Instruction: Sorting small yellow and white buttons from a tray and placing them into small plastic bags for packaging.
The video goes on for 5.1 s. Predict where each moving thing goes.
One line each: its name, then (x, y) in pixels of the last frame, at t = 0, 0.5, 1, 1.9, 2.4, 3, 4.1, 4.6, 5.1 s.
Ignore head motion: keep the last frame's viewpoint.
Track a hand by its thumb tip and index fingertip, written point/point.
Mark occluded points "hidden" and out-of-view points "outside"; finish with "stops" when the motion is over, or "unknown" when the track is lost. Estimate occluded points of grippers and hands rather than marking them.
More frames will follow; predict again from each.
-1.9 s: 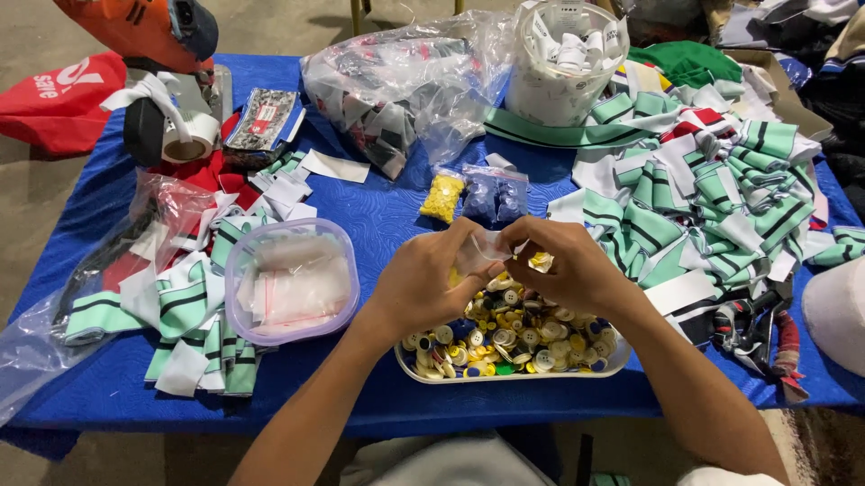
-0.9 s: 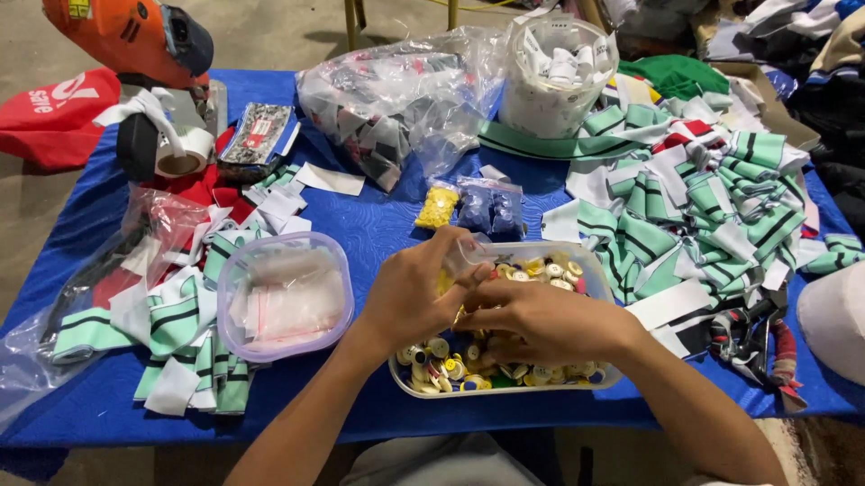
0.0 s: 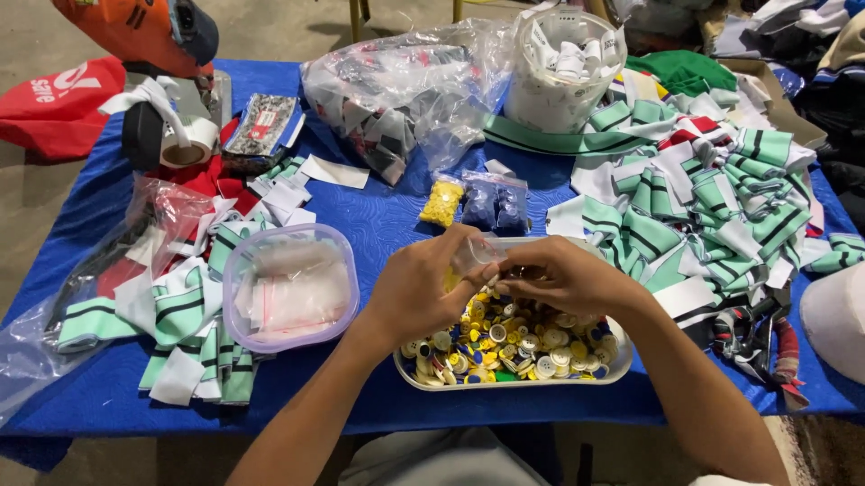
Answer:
right hand: (507, 285)/(485, 282) (510, 287)/(495, 285) (510, 259)/(491, 258) (522, 255)/(500, 239) (527, 281)/(500, 254) (497, 310)/(466, 303) (513, 271)/(488, 271) (524, 265)/(497, 260) (523, 269)/(493, 267)

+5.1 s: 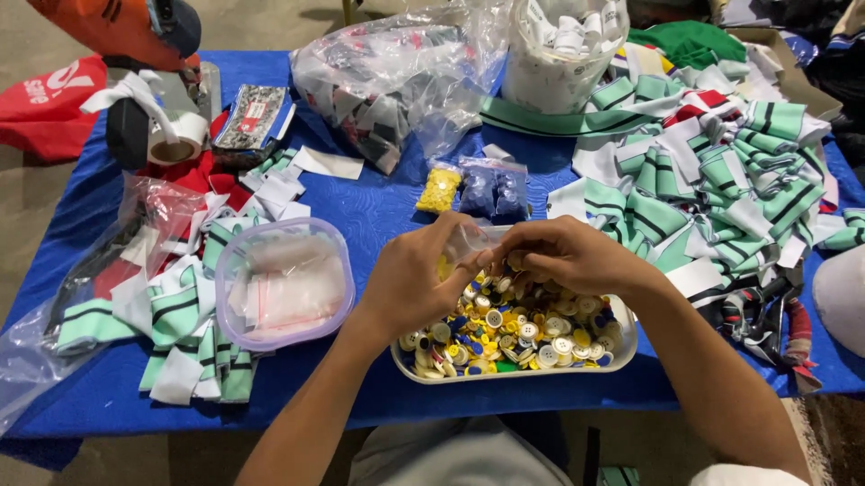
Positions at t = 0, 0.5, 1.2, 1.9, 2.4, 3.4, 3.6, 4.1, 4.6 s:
right hand: (523, 258)/(492, 256) (510, 270)/(485, 265) (509, 274)/(485, 271) (514, 270)/(494, 260) (520, 248)/(501, 239) (513, 244)/(500, 235) (516, 249)/(503, 238) (521, 234)/(504, 226) (519, 257)/(500, 242)

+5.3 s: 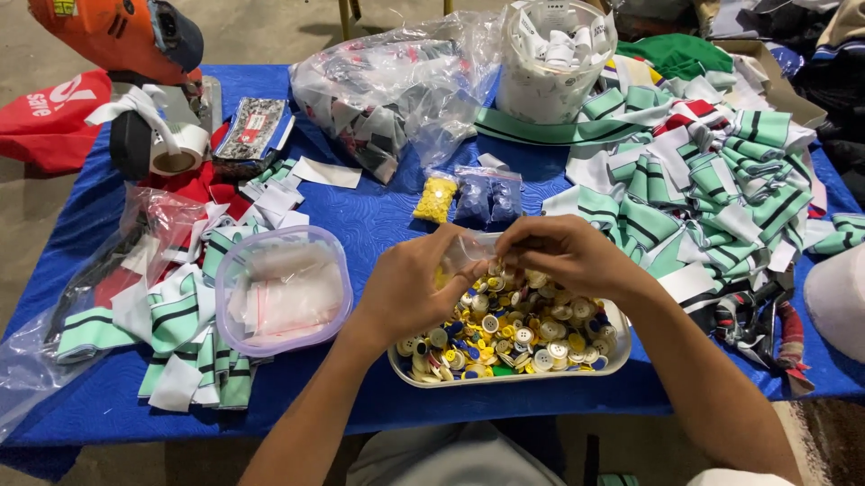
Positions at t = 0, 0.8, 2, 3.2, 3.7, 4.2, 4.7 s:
left hand: (483, 269)/(473, 250) (484, 285)/(478, 257) (482, 284)/(476, 259) (481, 291)/(475, 258) (487, 285)/(476, 255) (482, 283)/(487, 238) (475, 270)/(468, 196)
right hand: (516, 256)/(495, 253) (516, 249)/(491, 237) (522, 244)/(500, 236) (508, 261)/(496, 245) (518, 253)/(499, 246) (519, 241)/(507, 229) (499, 290)/(478, 287)

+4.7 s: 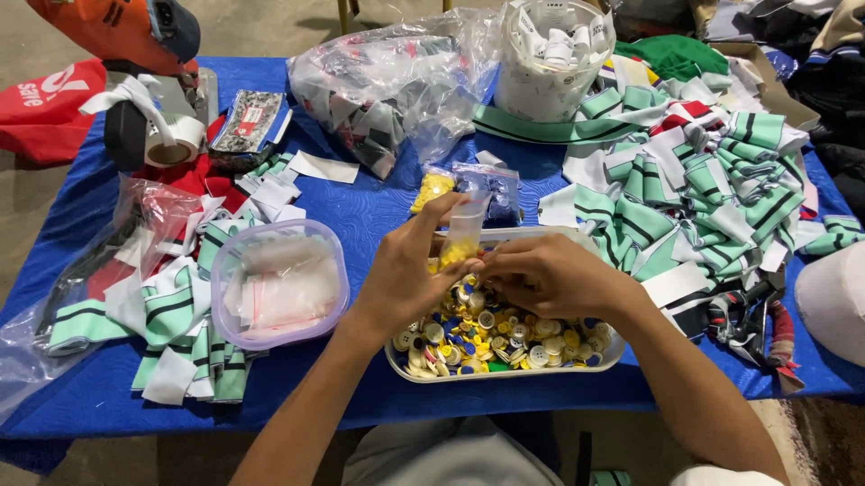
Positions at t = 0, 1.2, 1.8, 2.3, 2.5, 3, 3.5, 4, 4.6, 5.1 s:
small clear zip bag partly filled with yellow buttons: (462, 235) (466, 249) (462, 241) (471, 257) (470, 249) (457, 231) (455, 232) (471, 254) (462, 242) (463, 243)
left hand: (475, 265)/(469, 191) (483, 268)/(481, 221) (481, 259)/(474, 227) (482, 279)/(479, 248) (484, 267)/(481, 238) (466, 250)/(466, 195) (468, 253)/(467, 200) (484, 275)/(481, 236) (483, 257)/(476, 221) (481, 259)/(474, 222)
right hand: (498, 286)/(477, 282) (501, 271)/(489, 254) (509, 249)/(495, 240) (507, 248)/(496, 236) (515, 236)/(502, 233) (487, 292)/(465, 286) (495, 267)/(481, 265) (510, 246)/(498, 235) (496, 319)/(477, 317) (502, 248)/(485, 262)

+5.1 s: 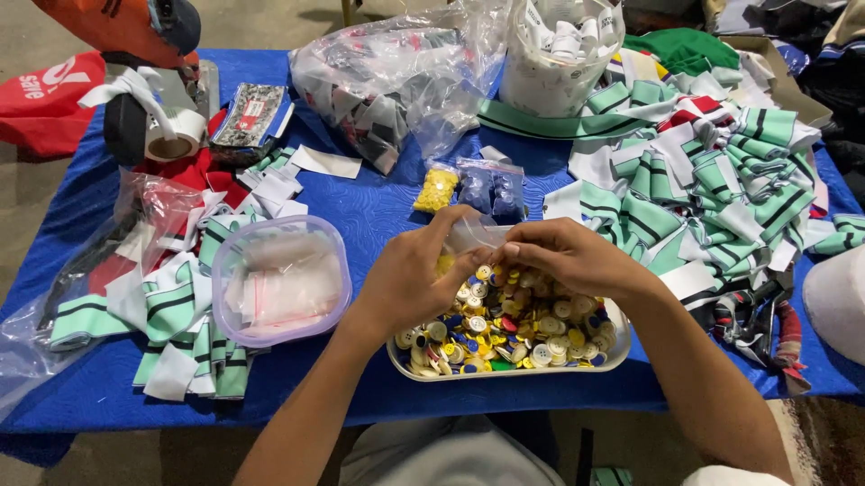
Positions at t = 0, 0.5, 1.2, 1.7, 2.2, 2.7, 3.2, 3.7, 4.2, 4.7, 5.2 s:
small clear zip bag partly filled with yellow buttons: (466, 240) (462, 241) (465, 242) (467, 240) (473, 257) (473, 264) (468, 237) (464, 241) (464, 234) (464, 222) (455, 232)
left hand: (484, 257)/(478, 218) (485, 255)/(479, 216) (484, 257)/(479, 221) (484, 258)/(479, 220) (490, 277)/(490, 237) (492, 275)/(492, 247) (479, 266)/(484, 200) (475, 252)/(469, 188) (480, 254)/(475, 212) (478, 258)/(438, 156) (481, 260)/(477, 189)
right hand: (506, 245)/(489, 260) (510, 276)/(487, 270) (516, 265)/(495, 258) (511, 257)/(491, 245) (517, 251)/(501, 235) (510, 257)/(490, 241) (521, 241)/(517, 231) (499, 292)/(486, 277) (498, 275)/(486, 259) (501, 261)/(500, 257) (500, 257)/(487, 241)

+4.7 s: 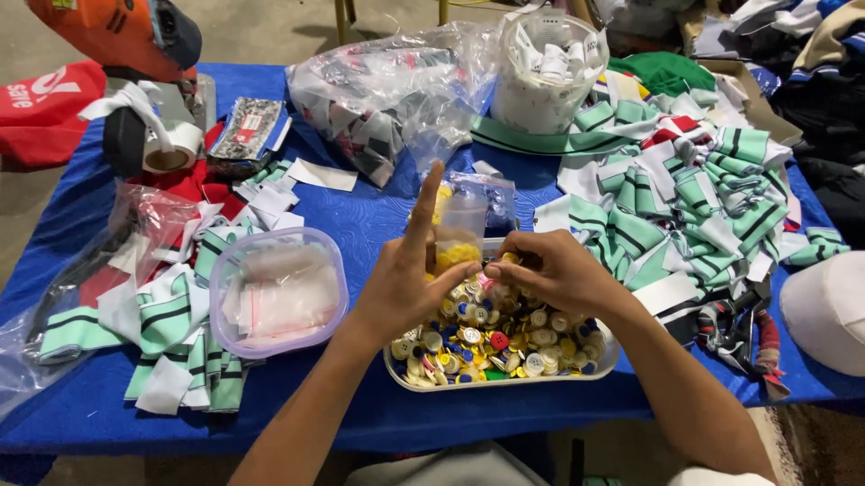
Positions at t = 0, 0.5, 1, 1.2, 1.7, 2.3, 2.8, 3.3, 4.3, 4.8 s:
small clear zip bag partly filled with yellow buttons: (459, 235) (450, 244) (462, 251) (459, 259) stops
left hand: (473, 270)/(435, 171) (475, 271)/(472, 203) (485, 284)/(462, 186) (488, 293)/(463, 205) (481, 271)/(468, 237) (487, 280)/(462, 254) stops
right hand: (494, 272)/(493, 269) (494, 268)/(481, 252) (491, 276)/(481, 260) (495, 284)/(484, 273) (507, 244)/(487, 241) (530, 258)/(493, 236) (514, 270)/(482, 264) (498, 358)/(480, 295) (504, 276)/(484, 267) (522, 249)/(493, 246)

